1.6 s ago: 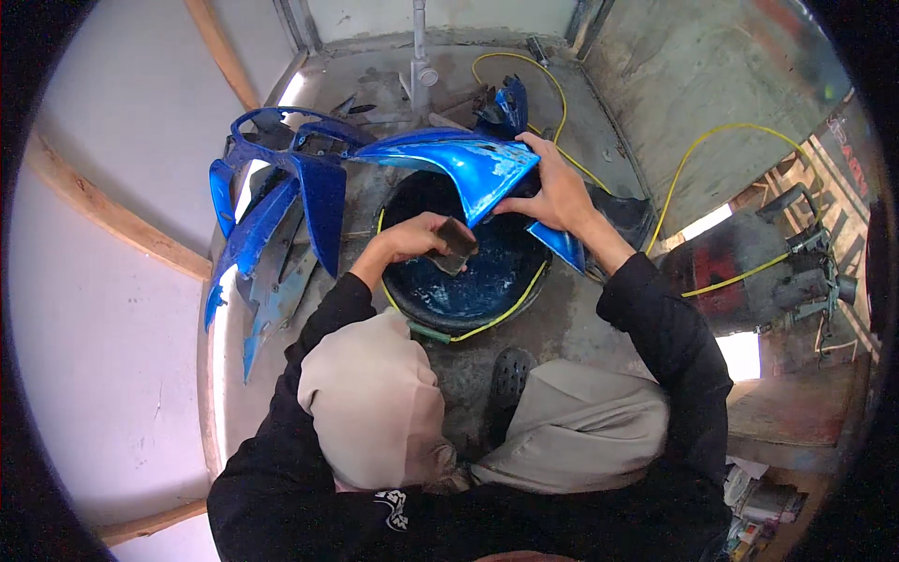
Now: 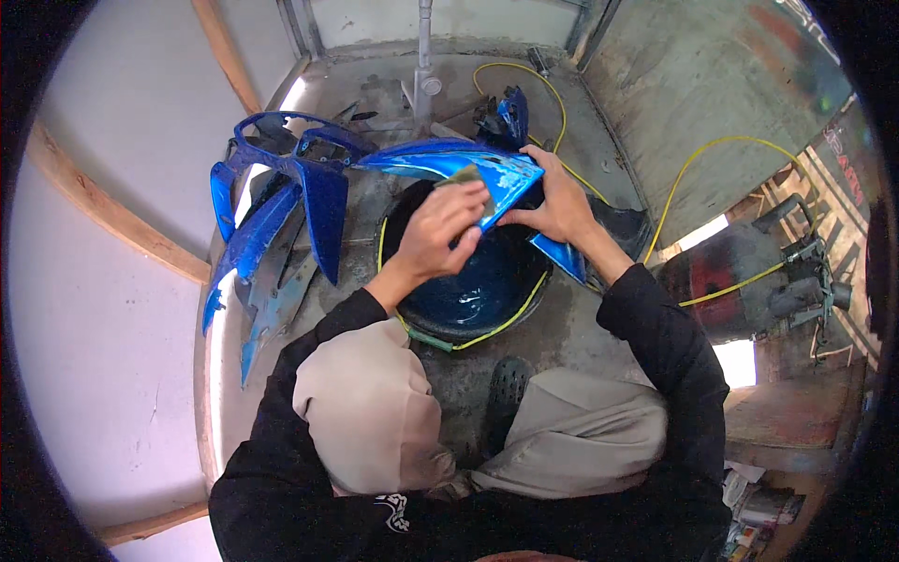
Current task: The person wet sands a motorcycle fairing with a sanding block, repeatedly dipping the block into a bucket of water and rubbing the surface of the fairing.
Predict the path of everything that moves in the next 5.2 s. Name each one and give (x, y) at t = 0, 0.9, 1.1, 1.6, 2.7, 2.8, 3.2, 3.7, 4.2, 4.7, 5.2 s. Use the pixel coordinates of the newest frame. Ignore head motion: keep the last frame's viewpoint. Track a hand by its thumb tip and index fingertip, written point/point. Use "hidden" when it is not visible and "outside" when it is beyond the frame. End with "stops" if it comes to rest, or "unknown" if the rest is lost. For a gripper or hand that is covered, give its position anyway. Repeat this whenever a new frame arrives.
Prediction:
brown sanding block: (465, 180) (467, 182) (448, 164) (434, 158) (491, 189) (491, 186) (484, 180) (443, 171) (382, 165) (434, 179) (490, 196)
left hand: (466, 216)/(473, 201) (482, 219)/(472, 180) (484, 226)/(472, 182) (475, 204)/(462, 164) (501, 228)/(499, 181) (506, 234)/(506, 186) (498, 225)/(493, 177) (457, 204)/(449, 161) (422, 183)/(406, 151) (466, 201)/(458, 163) (498, 224)/(497, 186)

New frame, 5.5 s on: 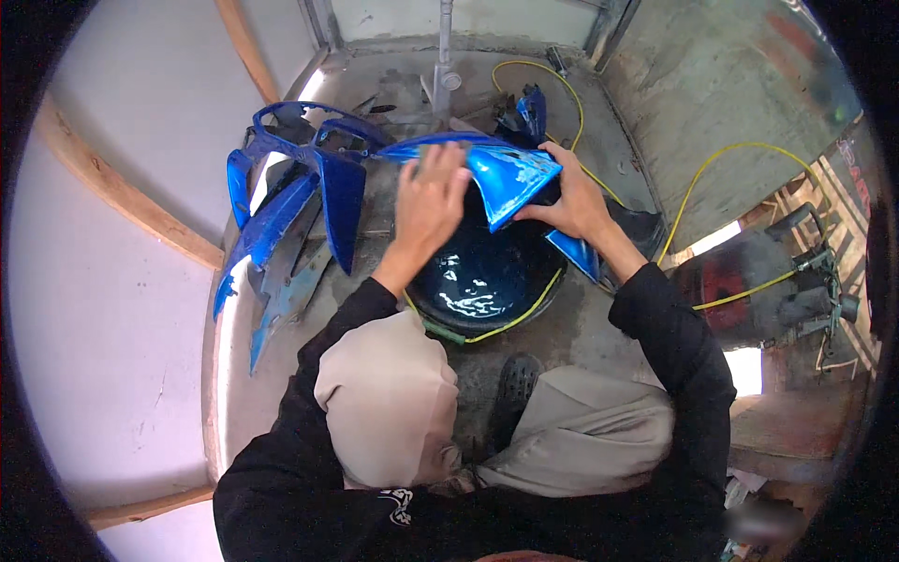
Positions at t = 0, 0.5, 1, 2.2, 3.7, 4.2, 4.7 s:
brown sanding block: (444, 159) (497, 179) (490, 173) (517, 210) (416, 155) (478, 171) (507, 194)
left hand: (463, 173)/(463, 151) (500, 201)/(505, 172) (496, 203)/(508, 168) (519, 240)/(512, 173) (455, 174)/(430, 137) (497, 203)/(481, 155) (507, 213)/(502, 163)

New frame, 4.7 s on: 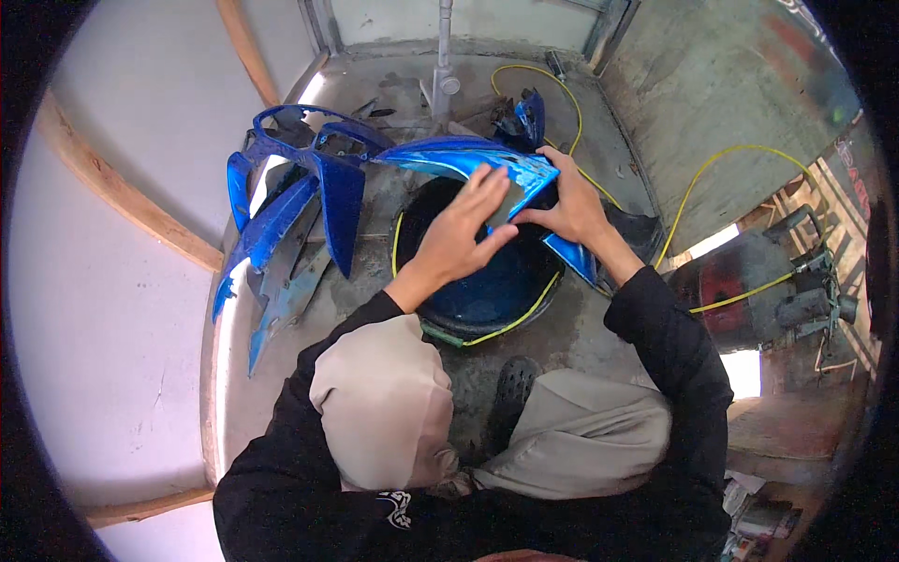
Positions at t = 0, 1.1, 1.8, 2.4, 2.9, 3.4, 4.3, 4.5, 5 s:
brown sanding block: (501, 198) (452, 164) (440, 156) (445, 164) (470, 173) (482, 171) (498, 191) (438, 162) (419, 157)
left hand: (501, 216)/(496, 167) (471, 184)/(473, 156) (456, 169)/(457, 147) (463, 178)/(463, 157) (478, 186)/(479, 166) (482, 182)/(484, 163) (487, 194)/(496, 176) (461, 177)/(467, 159) (435, 167)/(438, 151)

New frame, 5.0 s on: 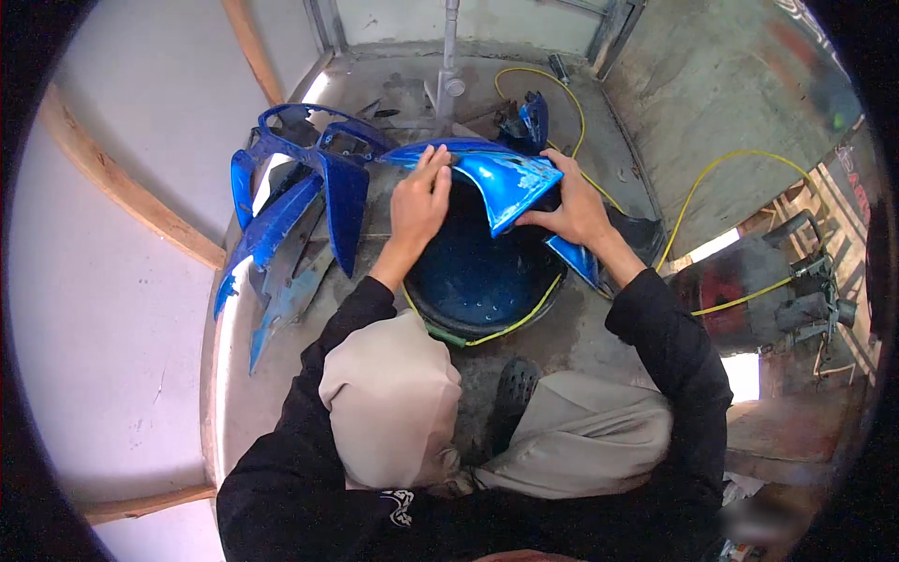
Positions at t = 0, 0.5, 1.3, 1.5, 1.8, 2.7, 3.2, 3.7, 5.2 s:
brown sanding block: (440, 159) (463, 168) (447, 161) (508, 193) (464, 166) (523, 207) (512, 179) (495, 173) (509, 187)
left hand: (455, 169)/(458, 154) (480, 185)/(482, 165) (462, 176)/(464, 156) (510, 211)/(517, 185) (479, 183)/(482, 164) (521, 219)/(531, 200) (509, 191)/(519, 169) (500, 189)/(505, 171) (503, 203)/(511, 183)

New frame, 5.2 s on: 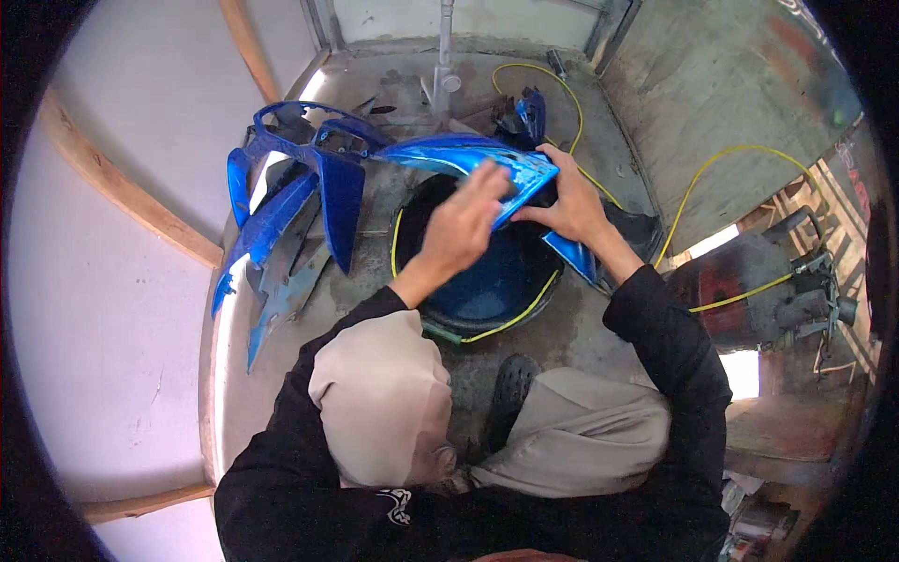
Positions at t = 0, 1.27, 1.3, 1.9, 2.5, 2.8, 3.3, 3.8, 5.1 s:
brown sanding block: (493, 180) (422, 153) (450, 162) (502, 192) (404, 150) (487, 176) (441, 158) (424, 153) (503, 193)
left hand: (487, 196)/(495, 176) (429, 166)/(434, 147) (455, 178)/(462, 157) (494, 201)/(504, 179) (426, 162)/(426, 141) (481, 191)/(487, 168) (446, 175)/(454, 155) (436, 166)/(442, 144) (502, 207)/(515, 183)

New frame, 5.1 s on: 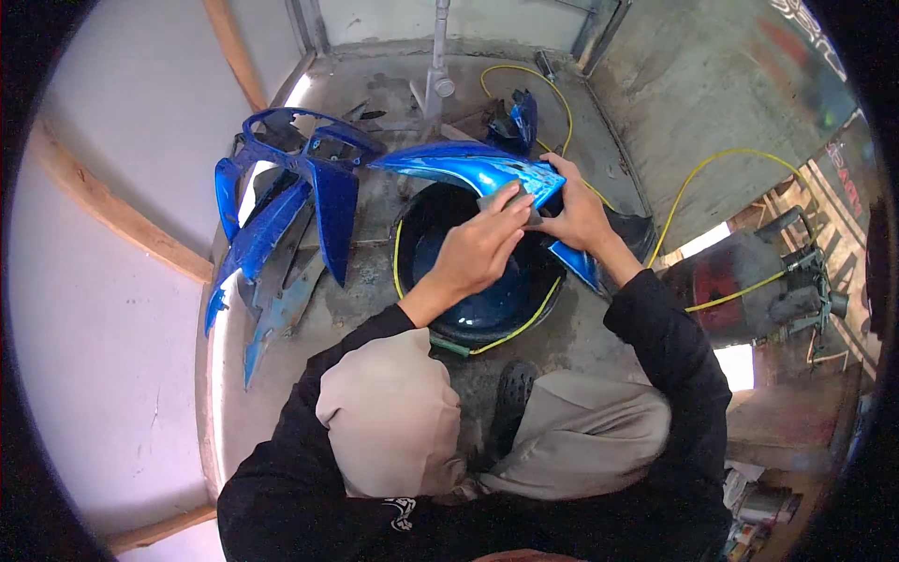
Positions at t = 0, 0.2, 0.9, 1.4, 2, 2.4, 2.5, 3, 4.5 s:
brown sanding block: (508, 204) (428, 165) (479, 179) (414, 164) (433, 165) (398, 163) (465, 174) (513, 197) (488, 178)
left hand: (508, 217)/(520, 193) (430, 174)/(436, 155) (475, 196)/(482, 174) (428, 177)/(430, 154) (449, 180)/(447, 157) (417, 167)/(417, 150) (471, 193)/(471, 172) (498, 209)/(506, 183) (487, 195)/(495, 171)

